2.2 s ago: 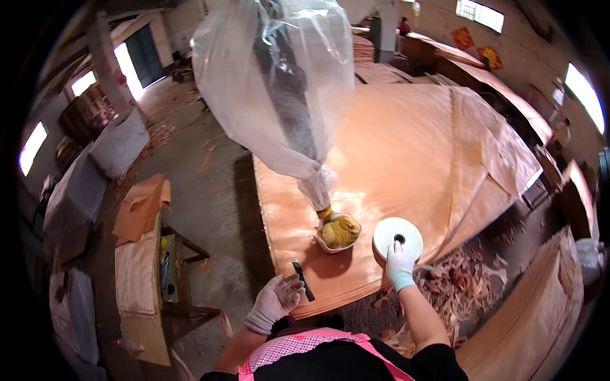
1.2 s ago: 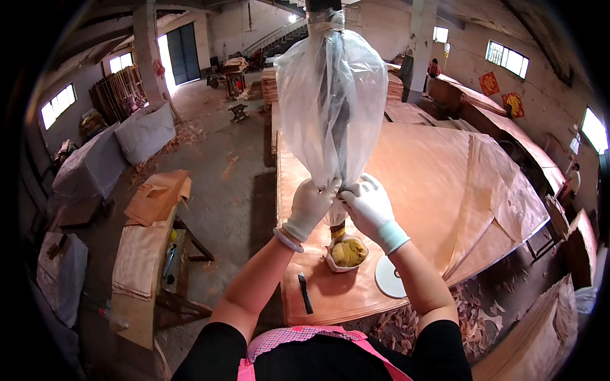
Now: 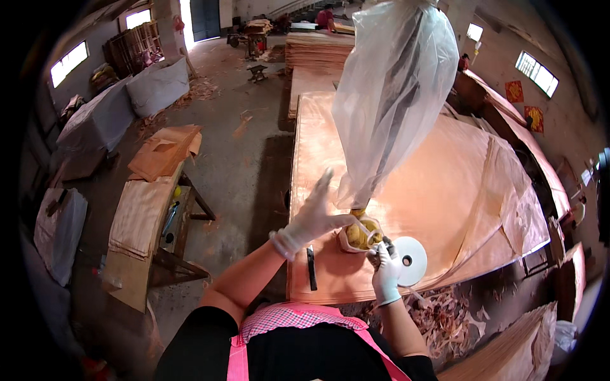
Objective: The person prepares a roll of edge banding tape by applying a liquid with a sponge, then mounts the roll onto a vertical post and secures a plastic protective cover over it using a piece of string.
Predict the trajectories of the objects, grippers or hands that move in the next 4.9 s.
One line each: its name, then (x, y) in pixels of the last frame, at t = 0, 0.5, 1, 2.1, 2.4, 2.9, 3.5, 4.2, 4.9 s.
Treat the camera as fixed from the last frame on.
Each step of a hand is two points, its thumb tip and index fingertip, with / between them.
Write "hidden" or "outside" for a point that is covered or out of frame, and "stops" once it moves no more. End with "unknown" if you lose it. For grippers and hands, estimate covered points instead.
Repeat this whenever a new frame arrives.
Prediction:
clear plastic bag cover: (393, 95) (393, 95) (393, 95) (393, 95) (379, 99) (382, 106) (387, 109) (383, 121) (383, 121)
short strip of white tape: (365, 231) (310, 268) (191, 305) hidden hidden hidden hidden hidden hidden
small dark empty tape core: (410, 87) (410, 87) (410, 87) (410, 87) (410, 87) (410, 87) (418, 85) (293, 273) hidden
left hand: (353, 220)/(329, 170) (293, 269)/(294, 265) (187, 316)/(192, 317) (316, 199)/(326, 201) (298, 210)/(304, 210) (291, 228)/(299, 228) (281, 242)/(288, 242) (289, 266)/(298, 267) (144, 233)/(156, 225)
right hand: (383, 244)/(383, 238) (319, 276)/(322, 262) (321, 270)/(316, 265) (399, 199)/(392, 193) (396, 209)/(390, 206) (373, 171)/(365, 164) (382, 108)/(382, 96) (293, 283)/(300, 257) (295, 274)/(293, 264)

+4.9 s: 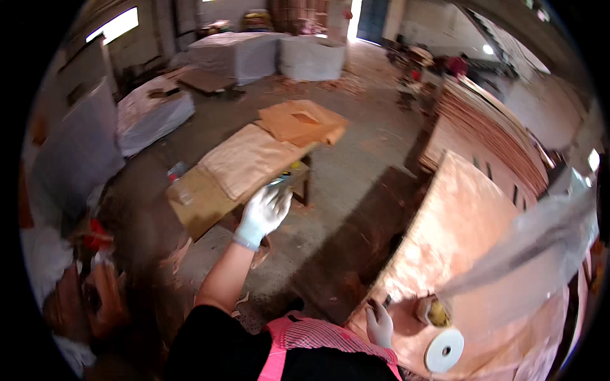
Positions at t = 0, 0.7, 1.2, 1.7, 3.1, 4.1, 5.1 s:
white tape roll: (445, 351) (446, 347) (447, 346) (434, 341) (403, 338) (347, 291) (364, 313)
left hand: (262, 188)/(278, 190) (331, 293)/(333, 289) (353, 289)/(363, 294) (368, 289)/(373, 289) (382, 313)/(389, 319) (330, 285)/(338, 282) (350, 300)/(356, 300)
right hand: (369, 310)/(372, 301) (419, 348)/(442, 346) (423, 353)/(446, 344) (403, 348)/(433, 339) (384, 347)/(407, 335) (363, 320)/(386, 315) (375, 335)/(374, 323)

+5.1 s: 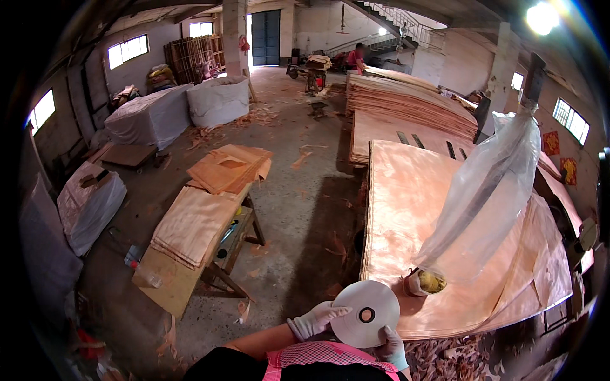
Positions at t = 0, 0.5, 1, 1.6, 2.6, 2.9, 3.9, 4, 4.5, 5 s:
white tape roll: (366, 314) (373, 319) (409, 317) (439, 281) (464, 242) (479, 232) (519, 190) (516, 189) (505, 193) (528, 183)
clear plastic bag cover: (484, 192) (484, 192) (484, 192) (479, 189) (474, 183) (474, 183) (481, 185) (477, 184) (475, 183) (489, 184)
left hand: (347, 309)/(353, 307) (354, 314)/(359, 311) (369, 289)/(375, 284) (409, 262)/(416, 268) (352, 286)/(359, 288) (356, 287)/(362, 288) (350, 291)/(356, 292) (351, 290)/(357, 291) (374, 264)/(380, 264) (434, 252)/(430, 240)
right hand: (386, 327)/(379, 318) (388, 332)/(382, 324) (409, 333)/(405, 325) (431, 298)/(425, 289) (442, 257)/(436, 248) (445, 252)/(443, 239) (491, 206)/(482, 189) (493, 203)/(484, 185) (487, 206)/(480, 191) (505, 196)/(495, 178)

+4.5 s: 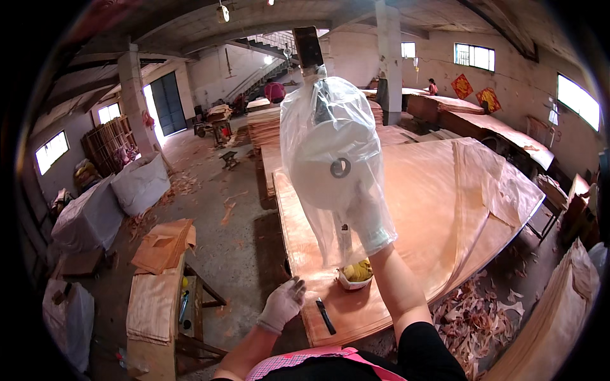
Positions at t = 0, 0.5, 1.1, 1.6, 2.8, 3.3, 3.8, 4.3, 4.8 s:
white tape roll: (336, 167) (342, 145) (327, 142) (317, 153) stops
clear plastic bag cover: (334, 170) (336, 164) (325, 167) (325, 167) (326, 171) (309, 182) (314, 179) (320, 171) (329, 171)
left hand: (291, 282)/(297, 279) (345, 246)/(338, 238) (333, 242)/(334, 237) (338, 238)/(338, 237) (340, 239)/(345, 237) (330, 245)/(335, 242) (251, 242)/(257, 233) (349, 228)/(346, 214) (358, 222)/(356, 212)
right hand: (361, 182)/(350, 172) (367, 165)/(352, 154) (355, 177)/(347, 174) (347, 202)/(349, 190) (365, 204)/(367, 183) (339, 212)/(338, 210) (345, 224)/(343, 219) (355, 235)/(349, 224) (386, 228)/(386, 217)

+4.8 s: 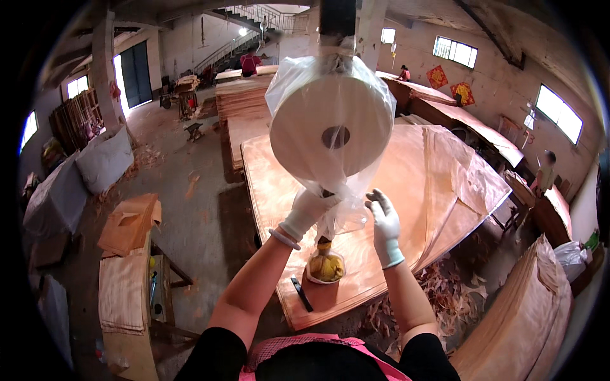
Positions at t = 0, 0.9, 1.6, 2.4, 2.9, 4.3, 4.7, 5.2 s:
clear plastic bag cover: (332, 141) (337, 137) (343, 128) (353, 128) (356, 124) (358, 125) stops
left hand: (342, 196)/(339, 186) (339, 202)/(341, 198) (348, 184)/(347, 181) (352, 190)/(352, 182) (339, 191)/(341, 190) stops
right hand: (368, 204)/(367, 193) (341, 208)/(339, 195) (334, 227)/(326, 232) (352, 248)/(354, 250) (356, 305)/(359, 308) (346, 323)/(345, 322) stops

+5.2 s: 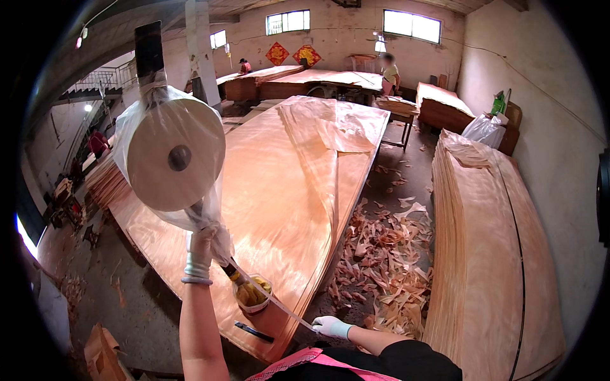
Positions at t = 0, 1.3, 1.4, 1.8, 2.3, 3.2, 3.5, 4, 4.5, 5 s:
clear plastic bag cover: (175, 168) (183, 173) (177, 175) (186, 175) (203, 159) (202, 160) (204, 160) (202, 160) (203, 159) (196, 164)
left hand: (214, 228)/(212, 222) (205, 297)/(189, 284) unknown
right hand: (313, 328)/(312, 327) (218, 253)/(214, 247) (213, 256)/(210, 249) (219, 261)/(213, 250) (221, 256)/(216, 244) (219, 256)/(219, 244) (221, 256)/(219, 244) (219, 257)/(217, 246) (222, 257)/(218, 246) (219, 260)/(211, 250)

